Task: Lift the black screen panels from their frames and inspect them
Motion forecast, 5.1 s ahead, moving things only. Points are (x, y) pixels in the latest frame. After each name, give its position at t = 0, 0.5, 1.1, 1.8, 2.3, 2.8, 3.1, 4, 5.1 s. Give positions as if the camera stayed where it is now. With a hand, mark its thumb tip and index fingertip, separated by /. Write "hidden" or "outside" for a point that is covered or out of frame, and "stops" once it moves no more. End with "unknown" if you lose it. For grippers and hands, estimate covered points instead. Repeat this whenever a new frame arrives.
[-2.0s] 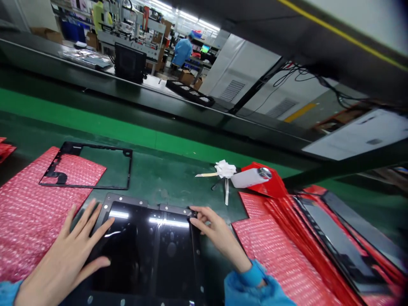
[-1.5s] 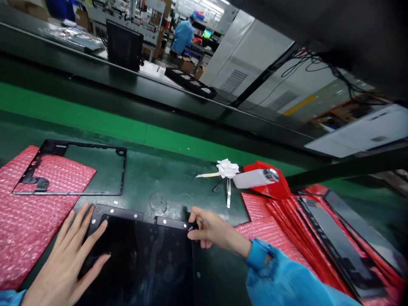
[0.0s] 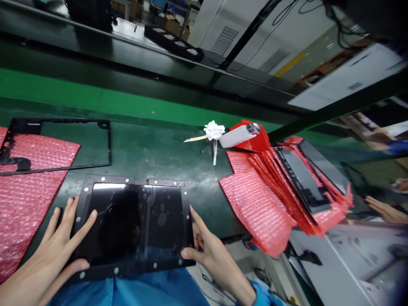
black glass screen panel: (133, 224) (132, 226) (135, 212) (132, 223) (126, 236) (136, 216) (130, 227) (113, 254) (66, 53)
black slotted fixture tray: (133, 226) (133, 225) (134, 219) (136, 218) (141, 221) (138, 217) (130, 202) stops
left hand: (85, 246)/(93, 215) (97, 227)/(95, 196) (99, 220)/(98, 191) (83, 231)/(90, 197) (83, 248)/(92, 196) (89, 235)/(92, 200) (98, 228)/(87, 196) (91, 231)/(82, 207) (38, 38)/(42, 45)
right hand: (185, 246)/(190, 205) (185, 252)/(190, 202) (180, 235)/(190, 202) (183, 228)/(188, 199) unknown

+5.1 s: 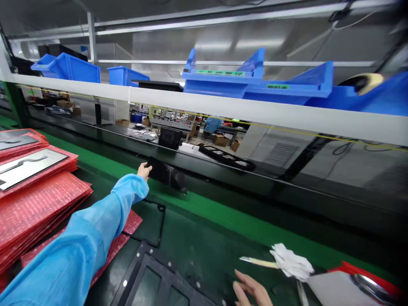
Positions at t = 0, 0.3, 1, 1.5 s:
black glass screen panel: (167, 174) (160, 175) (146, 181) (146, 181)
thin black plastic bezel: (145, 221) (145, 221) (136, 217) outside
left hand: (154, 161)/(154, 162) (151, 156)/(149, 156) (111, 231)/(115, 216) outside

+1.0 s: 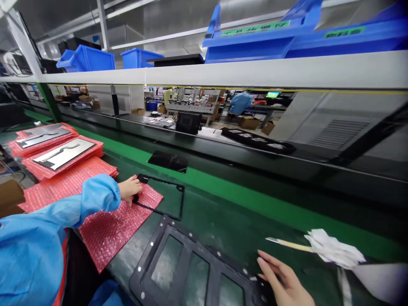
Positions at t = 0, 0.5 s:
thin black plastic bezel: (158, 196) (204, 296)
left hand: (137, 207)/(139, 195) (155, 287)/(162, 265)
right hand: (260, 261)/(261, 254) (330, 302)/(333, 297)

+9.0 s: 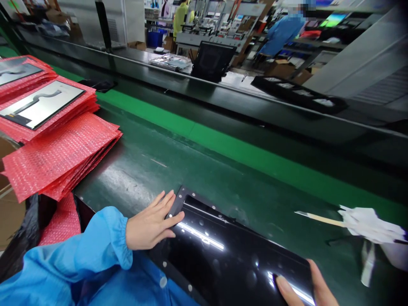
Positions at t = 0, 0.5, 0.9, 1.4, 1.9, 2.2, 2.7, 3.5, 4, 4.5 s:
black glass screen panel: (233, 259) (226, 263) (216, 262) (214, 252) (218, 245) (212, 253) (217, 252) (214, 254) (209, 252) hidden
black slotted fixture tray: (229, 262) (229, 262) (229, 262) (229, 262) (229, 262) (229, 262) (229, 262) (229, 262) (215, 255) hidden
left hand: (172, 235)/(186, 213) (169, 252)/(188, 216) (188, 226)/(191, 203) (189, 223)/(195, 199) (192, 224)/(197, 196) (191, 223)/(192, 197) (190, 222)/(197, 196) (187, 228)/(194, 199) (168, 238)/(184, 214) unknown

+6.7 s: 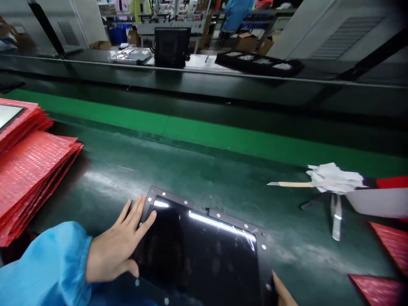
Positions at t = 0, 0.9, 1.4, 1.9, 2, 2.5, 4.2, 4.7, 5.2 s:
black glass screen panel: (194, 259) (207, 247) hidden hidden hidden hidden (164, 113) hidden hidden
black slotted fixture tray: (194, 261) (198, 260) (194, 271) (194, 271) (194, 271) (194, 271) (194, 271) (179, 229) (201, 235)
left hand: (135, 263)/(158, 213) (144, 255)/(152, 218) (157, 222)/(161, 199) (157, 222)/(160, 197) (157, 222)/(159, 196) (151, 240)/(148, 211) (146, 113)/(144, 107) (158, 246)/(166, 222) (164, 250)/(170, 230)

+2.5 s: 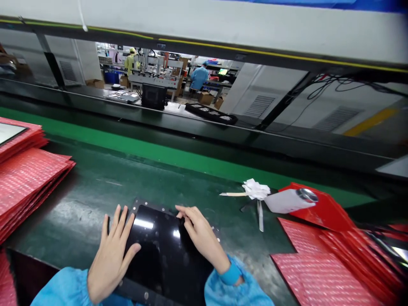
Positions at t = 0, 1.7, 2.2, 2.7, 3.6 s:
black glass screen panel: (167, 251) (152, 142) (126, 139) stops
black slotted fixture tray: (167, 255) (167, 255) (159, 227) (176, 233) (158, 180)
left hand: (136, 242)/(135, 214) (138, 140)/(136, 136) (141, 249)/(149, 223) (146, 255)/(153, 231) (186, 245)/(195, 228)

